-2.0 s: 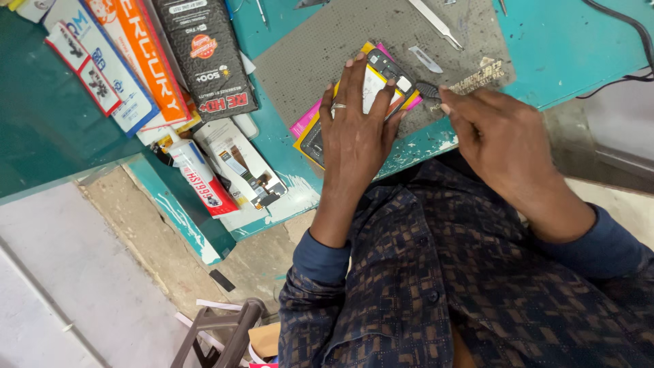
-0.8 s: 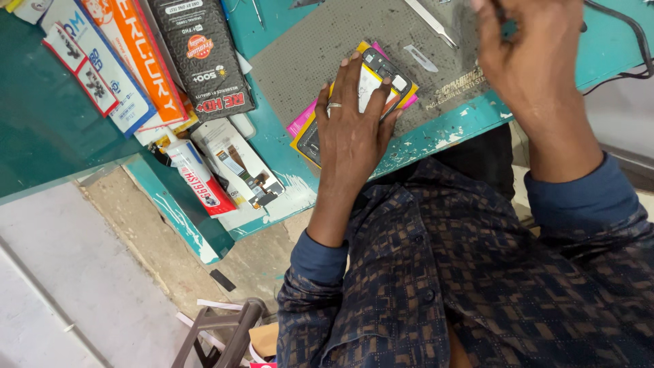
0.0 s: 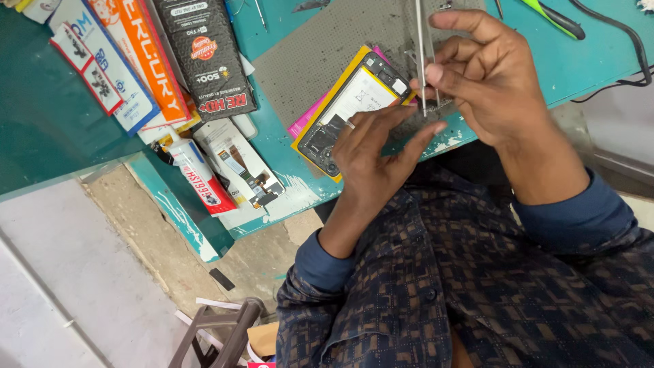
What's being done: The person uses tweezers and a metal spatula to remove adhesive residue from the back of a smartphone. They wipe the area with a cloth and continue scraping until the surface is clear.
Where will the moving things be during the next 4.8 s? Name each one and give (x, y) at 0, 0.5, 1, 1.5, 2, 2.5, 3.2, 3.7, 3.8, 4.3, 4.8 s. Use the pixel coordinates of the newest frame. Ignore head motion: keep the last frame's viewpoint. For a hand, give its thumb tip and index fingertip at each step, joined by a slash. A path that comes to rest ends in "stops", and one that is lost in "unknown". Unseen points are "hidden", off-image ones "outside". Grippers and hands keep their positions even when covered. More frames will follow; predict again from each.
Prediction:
metal tweezers: (424, 51) (451, 63) (492, 59) (483, 88) (472, 103) (473, 98) (479, 78) (478, 85) (478, 85) (480, 83) (476, 93)
left hand: (435, 130)/(409, 110) (393, 119)/(403, 112) (401, 119)/(393, 101) (389, 122)/(402, 92) stops
right hand: (434, 72)/(437, 25) (436, 112)/(426, 64) (448, 72)/(467, 54) (430, 90)/(451, 78) (419, 92)/(441, 84) (423, 90)/(446, 83) (427, 80)/(451, 76) (426, 84)/(452, 82) (427, 83)/(451, 81) (430, 78)/(455, 74) (425, 85)/(449, 84)

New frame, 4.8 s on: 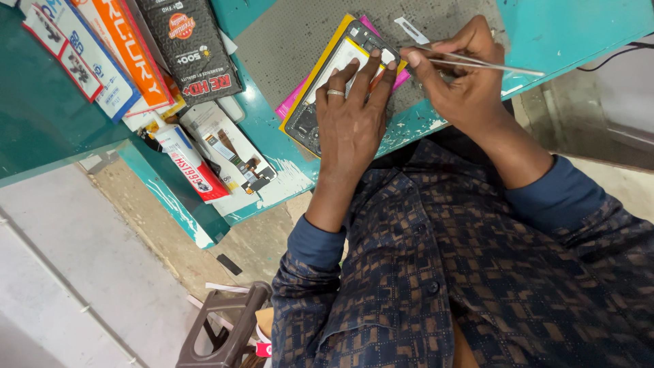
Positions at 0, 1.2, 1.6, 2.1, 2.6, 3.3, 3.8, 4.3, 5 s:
metal tweezers: (472, 62) (441, 13) stops
smartphone with back removed: (339, 85) (337, 84) (332, 91) (333, 92) (330, 96) (344, 75) (345, 78) stops
flat yellow and pink packet: (338, 83) (337, 83) (334, 90) (335, 91) (328, 97) (339, 72) (340, 76) stops
left hand: (383, 95)/(391, 62) (375, 110)/(327, 44) (342, 141)/(280, 82) (329, 149)/(264, 103) (325, 148)/(259, 125) (296, 105)/(265, 78) (307, 113)/(266, 81) (296, 111)/(247, 72) (367, 157)/(322, 118)
right hand: (416, 56)/(442, 54) (444, 35)/(465, 17) (381, 115)/(381, 53) (386, 105)/(379, 43) (384, 113)/(336, 36) (383, 136)/(397, 43) (388, 132)/(393, 49) (411, 139)/(449, 57) (380, 94)/(385, 41)

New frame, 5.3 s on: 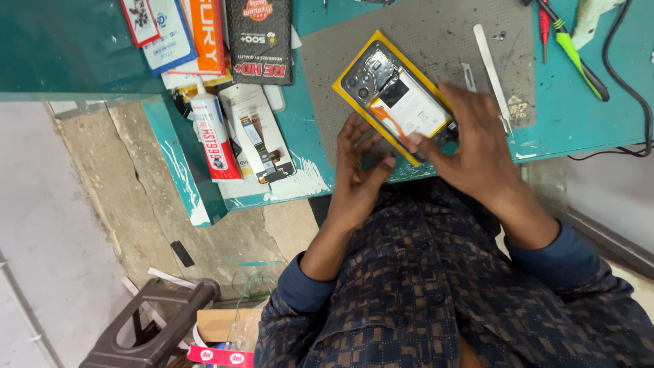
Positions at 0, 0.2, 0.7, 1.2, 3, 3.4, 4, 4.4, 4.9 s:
smartphone with back removed: (399, 99) (391, 94) (381, 95) (374, 112) (367, 115) stops
flat yellow and pink packet: (395, 96) (390, 92) (379, 94) (376, 110) (371, 111) stops
small dark brown bottle: hidden hidden hidden hidden hidden outside (516, 75) (503, 83) (491, 90)
left hand: (391, 161)/(356, 111) (388, 148)/(347, 92) (394, 131)/(371, 49) (373, 152)/(347, 73) (390, 145)/(374, 101) (389, 148)/(395, 107) (375, 145)/(405, 113) (372, 146)/(406, 113) (385, 145)/(408, 113)
right hand: (415, 138)/(444, 83) (400, 179)/(436, 105) (405, 196)/(409, 145) (421, 134)/(456, 74) unknown

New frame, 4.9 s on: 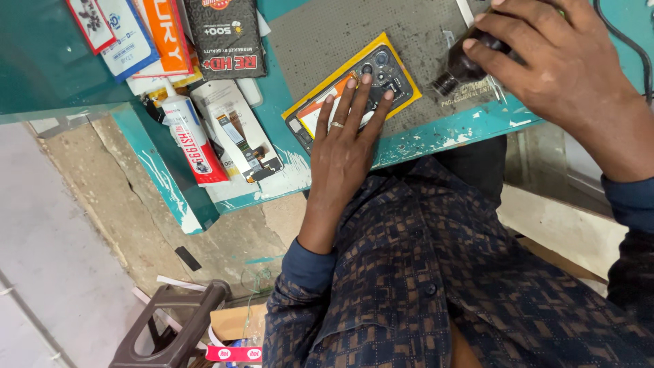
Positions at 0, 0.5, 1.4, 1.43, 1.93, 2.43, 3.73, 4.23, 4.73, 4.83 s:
small dark brown bottle: (476, 56) (460, 53) (451, 47) (451, 46) (445, 37) (441, 30) hidden hidden hidden hidden
right hand: (501, 58)/(479, 39) (487, 62)/(455, 42) (480, 56)/(447, 39) (480, 55)/(447, 39) (481, 43)/(440, 29) (479, 36)/(439, 22) unknown

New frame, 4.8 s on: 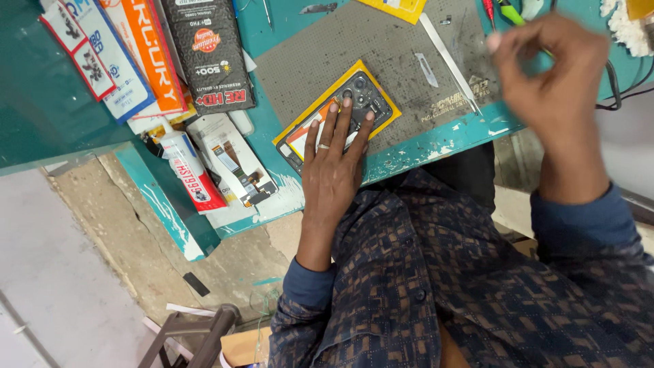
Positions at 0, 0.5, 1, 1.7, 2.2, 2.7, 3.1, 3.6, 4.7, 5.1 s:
metal tweezers: (450, 63) (466, 68) (502, 113) (438, 131) (421, 142) (417, 110) (409, 102) (413, 123) (403, 109) (404, 112)
left hand: (363, 145)/(371, 113) (363, 146)/(372, 114) (450, 112)/(480, 70) (440, 139)/(439, 123) (400, 122)/(399, 137) (360, 154)/(328, 94) (374, 152)/(357, 108) (368, 143)/(376, 112) stops
right hand: (501, 42)/(508, 46) (489, 93)/(496, 89) (494, 109)/(504, 104) (468, 138)/(475, 107) (423, 157)/(422, 121) (419, 117)/(413, 94) (424, 127)/(401, 100) (424, 147)/(399, 114) (409, 132)/(386, 99) (407, 132)/(387, 104)

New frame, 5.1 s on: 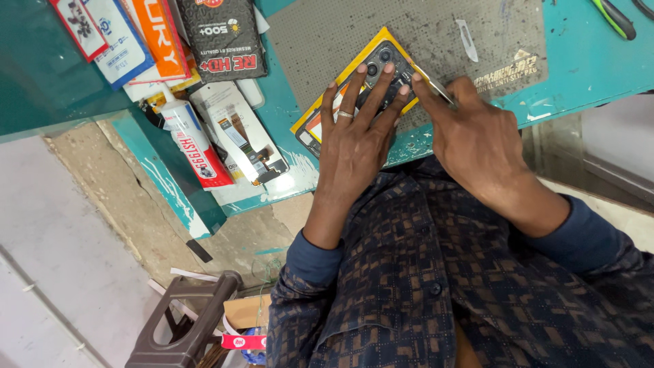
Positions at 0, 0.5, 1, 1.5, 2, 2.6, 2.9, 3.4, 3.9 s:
metal tweezers: (439, 90) (432, 79) (448, 93) (434, 79) (421, 66) (444, 93) (439, 86) (496, 100) (495, 83)
right hand: (437, 113)/(418, 79) (435, 113)/(414, 66) (454, 121)/(428, 81) (443, 114)/(418, 67) (422, 95)/(402, 48) (452, 123)/(429, 81) (440, 112)/(418, 70) (456, 101)/(445, 91) (445, 90)/(437, 81)

